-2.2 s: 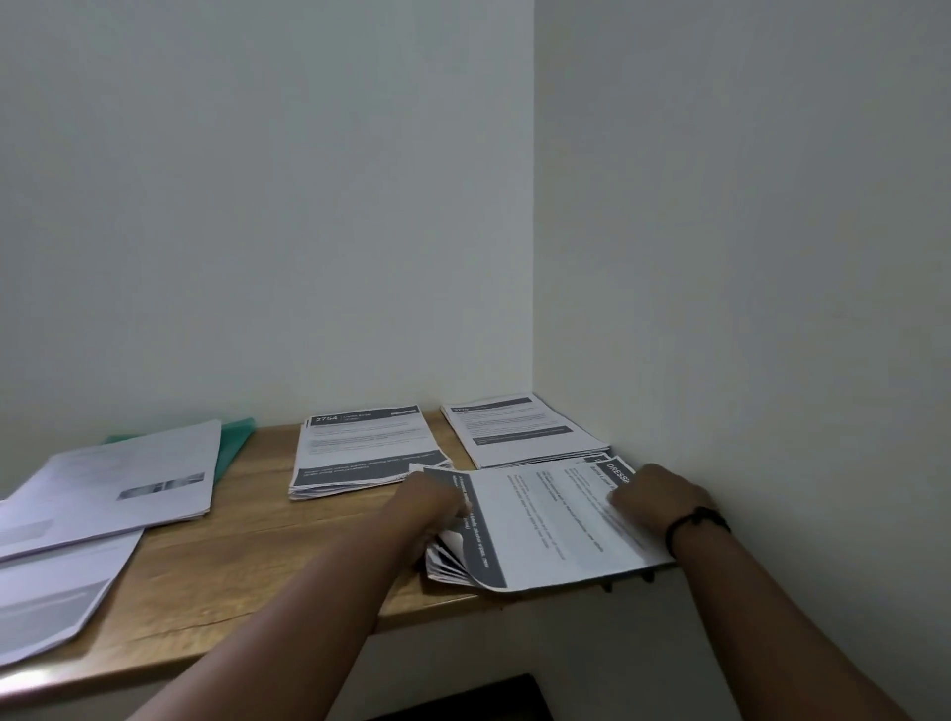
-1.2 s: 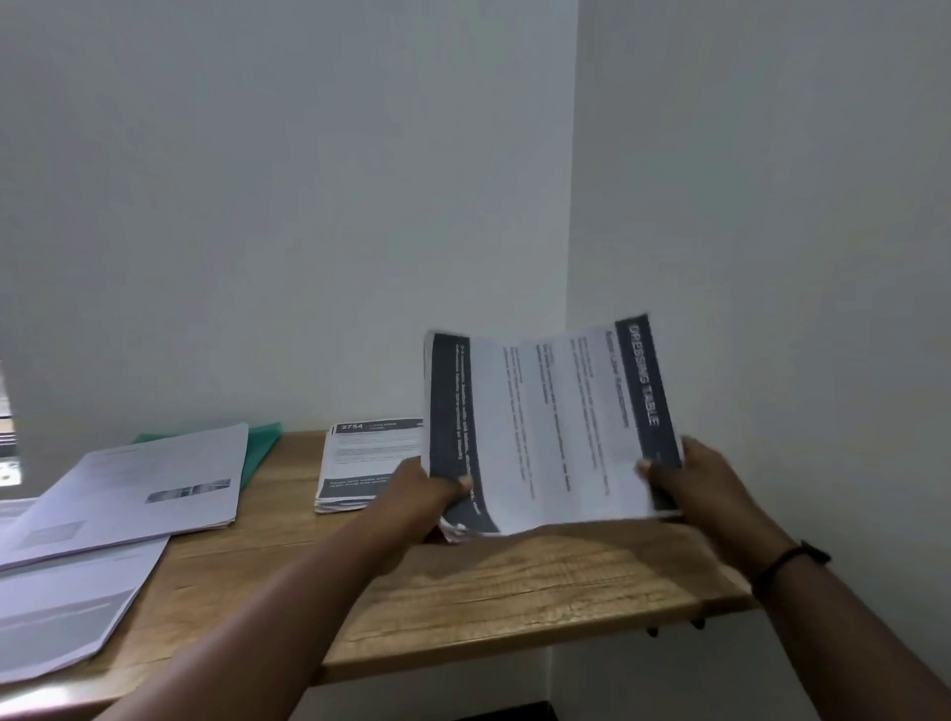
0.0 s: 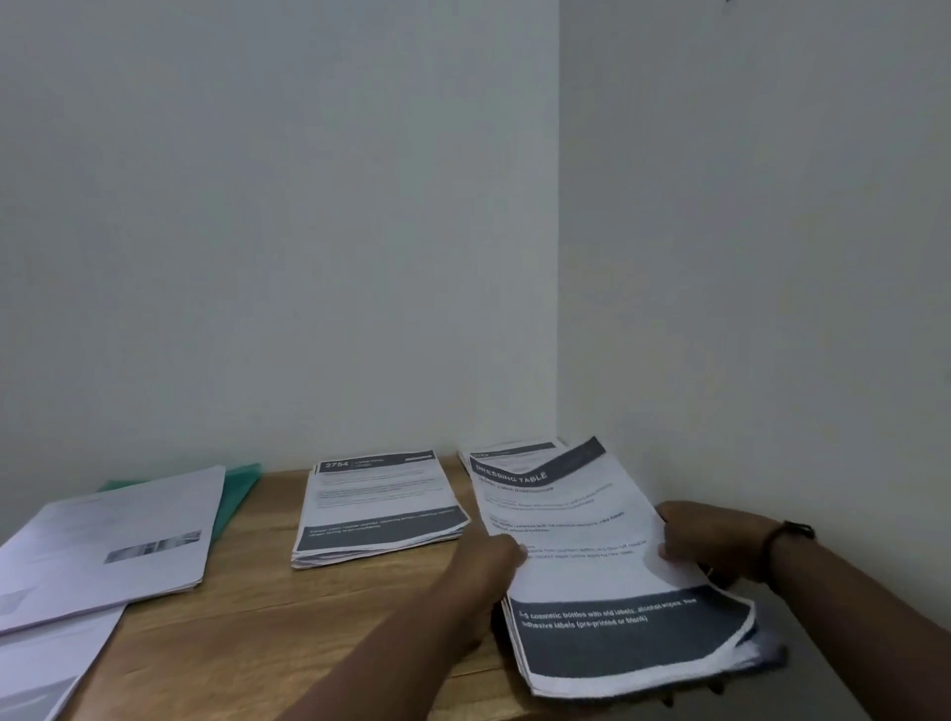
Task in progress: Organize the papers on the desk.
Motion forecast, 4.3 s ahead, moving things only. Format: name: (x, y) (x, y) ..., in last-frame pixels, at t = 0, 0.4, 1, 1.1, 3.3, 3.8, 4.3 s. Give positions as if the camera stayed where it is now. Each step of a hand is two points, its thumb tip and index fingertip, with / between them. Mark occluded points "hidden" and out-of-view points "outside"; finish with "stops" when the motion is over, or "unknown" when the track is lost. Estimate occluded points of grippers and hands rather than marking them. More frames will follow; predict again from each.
"Dressing Table" paper stack: (587, 557) (602, 538) (584, 554) stops
white papers with QR code: (101, 547) (101, 547) (101, 547) (101, 547) (199, 367) (355, 575) (369, 621)
left hand: (525, 561)/(532, 528) (553, 532)/(518, 495) (538, 545)/(503, 529) (540, 543)/(501, 529) (184, 398)/(175, 383) (327, 584)/(327, 571) (348, 621)/(292, 588)
right hand: (664, 536)/(658, 539) (651, 507)/(646, 496) (663, 541)/(646, 528) (664, 547)/(647, 532) (346, 399)/(344, 404) (466, 545)/(457, 547) (478, 586)/(487, 572)

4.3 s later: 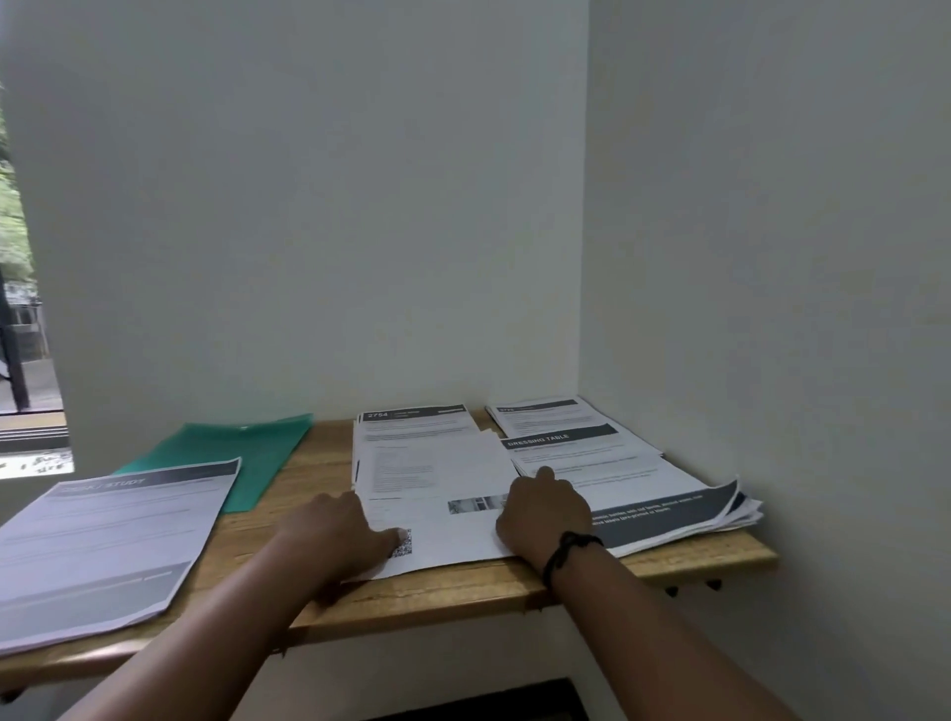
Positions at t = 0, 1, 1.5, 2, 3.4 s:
white papers with QR code: (438, 502) (354, 514) stops
"Desk / Study" paper stack: (104, 547) (62, 555) (58, 504) (348, 396) (477, 460)
left hand: (405, 527)/(356, 504) outside outside (286, 411)/(292, 404) (248, 484)/(207, 457)
right hand: (513, 505)/(520, 496) (203, 535)/(203, 541) (192, 493)/(209, 495) (430, 419)/(430, 426) (250, 486)/(289, 449)

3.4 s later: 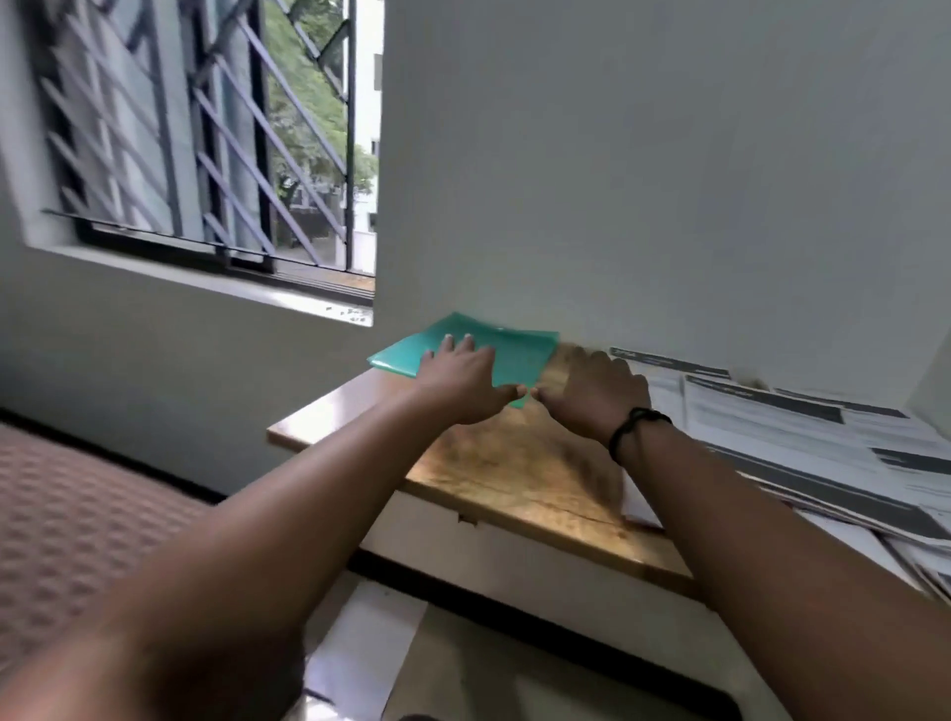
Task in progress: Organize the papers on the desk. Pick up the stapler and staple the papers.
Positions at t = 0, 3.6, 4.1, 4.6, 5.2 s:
blue and silver stapler: hidden outside (136, 503) (539, 428) (875, 419)
right hand: (528, 387)/(560, 362) outside (148, 514)/(130, 492) (487, 445)/(493, 433) (868, 449)/(878, 445)

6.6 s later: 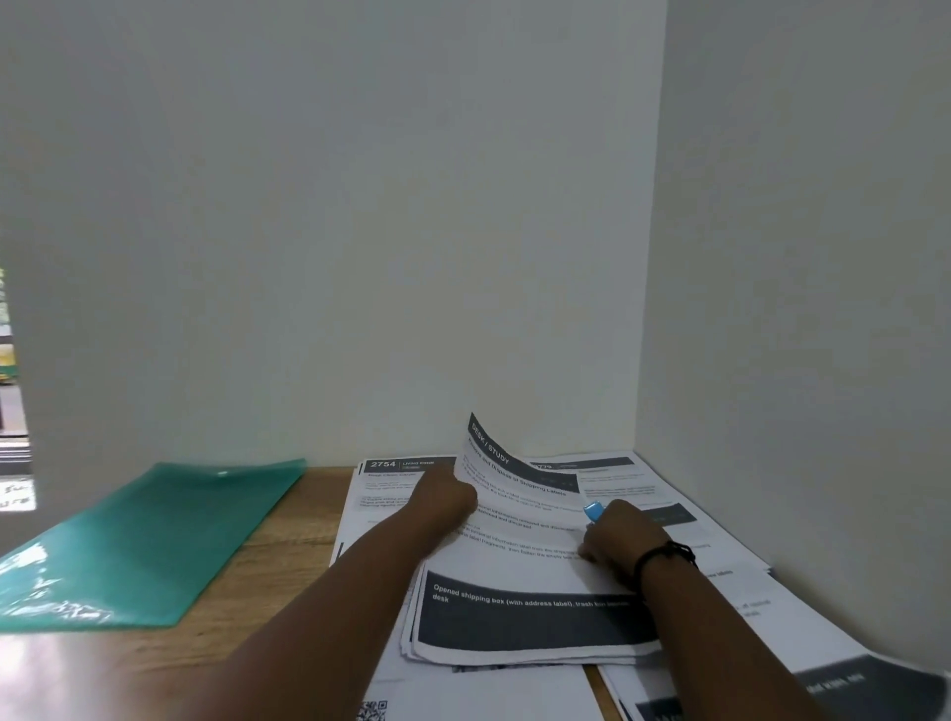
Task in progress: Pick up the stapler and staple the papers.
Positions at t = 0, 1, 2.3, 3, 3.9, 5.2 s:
"Desk / Study" paper stack: (523, 550) (418, 422) (379, 399) (443, 439) (446, 425) (351, 415)
blue and silver stapler: (594, 513) (513, 415) (523, 481) (582, 496) (477, 511) (438, 496)
left hand: (465, 505)/(481, 495) (357, 407)/(352, 391) (244, 409)/(251, 396) (322, 493)/(358, 458) (415, 499)/(417, 460) (372, 436)/(362, 388)
right hand: (593, 540)/(606, 524) (478, 411)/(489, 414) (484, 451)/(500, 449) (561, 433)/(562, 443) (436, 480)/(446, 470) (420, 476)/(400, 461)

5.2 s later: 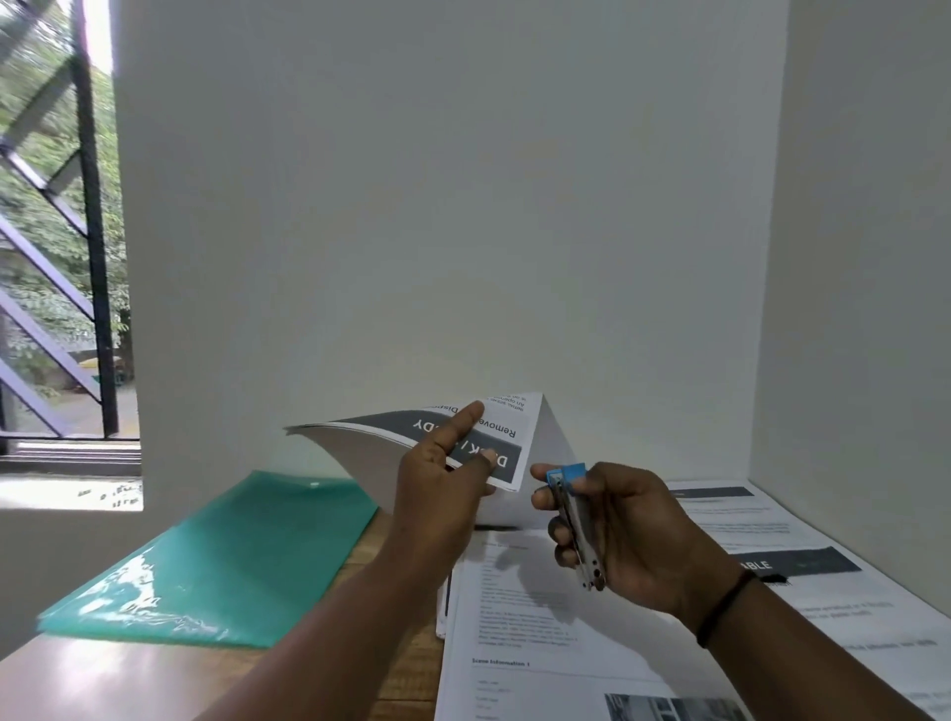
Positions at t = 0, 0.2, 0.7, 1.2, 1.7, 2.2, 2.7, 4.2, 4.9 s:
"Desk / Study" paper stack: (468, 428) (467, 422) (473, 428) (476, 442) (475, 442) (474, 441) (474, 448) (476, 483) (472, 570)
blue and silver stapler: (576, 523) (573, 526) (569, 513) (559, 513) (553, 512) (549, 511) (550, 512) (639, 549) (643, 560)
left hand: (495, 452)/(486, 399) (500, 448)/(491, 396) (514, 461)/(497, 401) (514, 468)/(499, 403) (514, 469)/(513, 406) (510, 468)/(512, 409) (515, 479)/(517, 411) (374, 448)/(375, 442) (422, 517)/(444, 489)
right hand: (561, 500)/(525, 480) (536, 492)/(539, 473) (547, 472)/(520, 470) (561, 486)/(521, 480) (549, 483)/(517, 489) (540, 480)/(515, 490) (534, 476)/(518, 485) (582, 488)/(565, 475) (583, 481)/(554, 519)

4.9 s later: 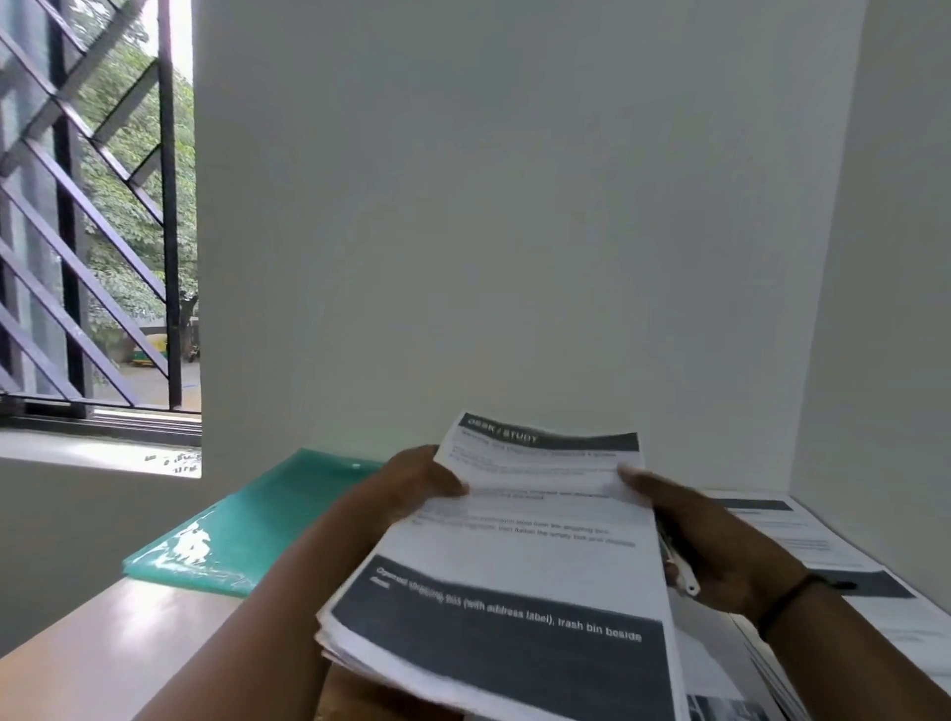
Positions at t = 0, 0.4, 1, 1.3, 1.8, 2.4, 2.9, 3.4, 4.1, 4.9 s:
white papers with QR code: (713, 669) (713, 669) (713, 669) (713, 669) outside (642, 616) (682, 544) hidden (742, 555) (481, 419)
"Desk / Study" paper stack: (520, 550) (513, 520) (273, 630) (225, 648) stops
blue and silver stapler: (676, 562) (655, 552) (621, 518) (612, 554) (611, 555) (700, 486) (726, 427) (826, 568) (791, 529) (658, 522)
left hand: (461, 503)/(481, 479) (442, 480)/(450, 455) (214, 565)/(239, 541) (324, 523)/(301, 473) (538, 612)/(491, 590) (481, 504)/(485, 483) (512, 455)/(514, 415) (529, 435)/(527, 434) (502, 475)/(510, 457) (424, 438)/(422, 433)
right hand: (620, 480)/(588, 516) (585, 509)/(580, 513) (579, 550)/(591, 548) (588, 599)/(600, 579) (586, 599)/(598, 574) (635, 475)/(667, 494) (639, 411)/(655, 405) (714, 534)/(714, 533) (695, 486)/(710, 516) (598, 492)/(621, 486)

